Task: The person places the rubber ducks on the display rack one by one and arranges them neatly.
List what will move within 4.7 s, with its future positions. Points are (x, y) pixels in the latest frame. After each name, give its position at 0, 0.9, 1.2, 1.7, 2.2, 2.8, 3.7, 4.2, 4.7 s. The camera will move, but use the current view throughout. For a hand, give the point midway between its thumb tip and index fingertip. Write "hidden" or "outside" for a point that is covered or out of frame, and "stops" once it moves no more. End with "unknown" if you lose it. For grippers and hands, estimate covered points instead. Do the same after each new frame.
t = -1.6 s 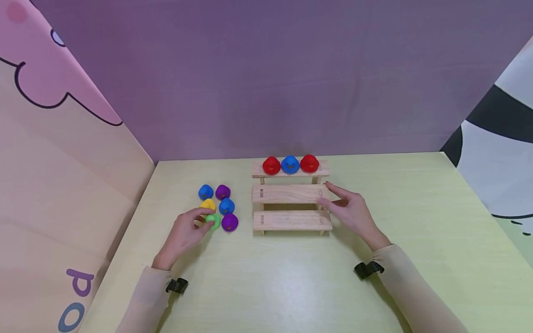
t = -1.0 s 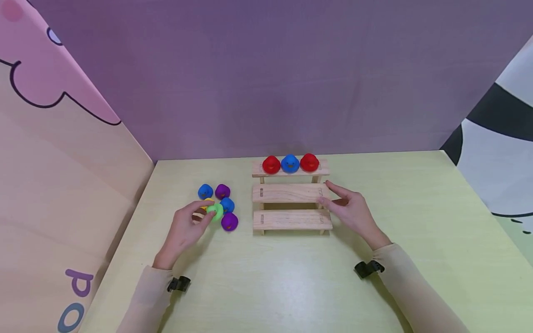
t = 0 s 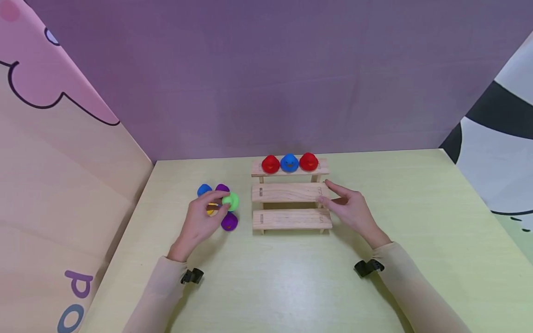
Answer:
green rubber duck: (232, 202) (251, 195) (261, 194) (272, 193) (286, 192) (300, 190) (310, 191) stops
left hand: (242, 199) (261, 193) (271, 193) (281, 192) (295, 190) (309, 187) (322, 188) (322, 188) (303, 189)

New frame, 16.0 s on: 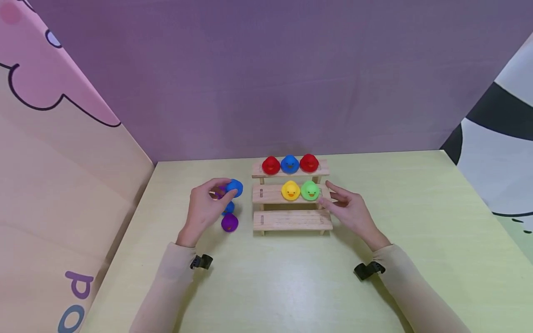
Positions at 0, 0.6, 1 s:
blue rubber duck: (235, 189) (257, 190) (266, 192)
left hand: (245, 186) (266, 187) (276, 189)

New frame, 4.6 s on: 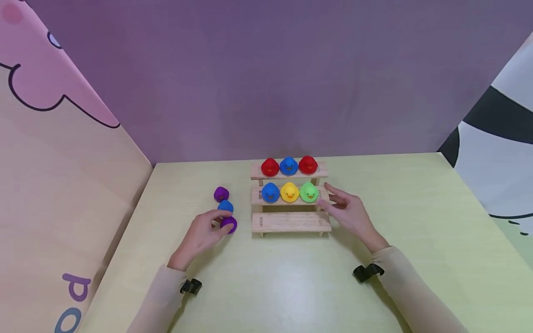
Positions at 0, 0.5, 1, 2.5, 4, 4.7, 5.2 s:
purple rubber duck: (229, 225) (229, 225) (229, 225) (255, 219) (305, 221) (311, 220) (311, 220)
left hand: (243, 219) (243, 221) (243, 221) (268, 218) (318, 220) (324, 218) (324, 218)

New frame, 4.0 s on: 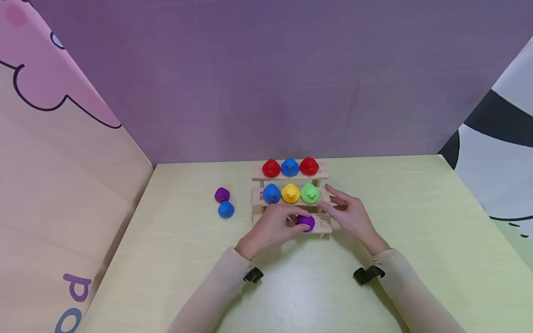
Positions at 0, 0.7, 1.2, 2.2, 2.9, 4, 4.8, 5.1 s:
left hand: (319, 221) (325, 219) (324, 220) (309, 216) (286, 214) (248, 208) (240, 206) (239, 209)

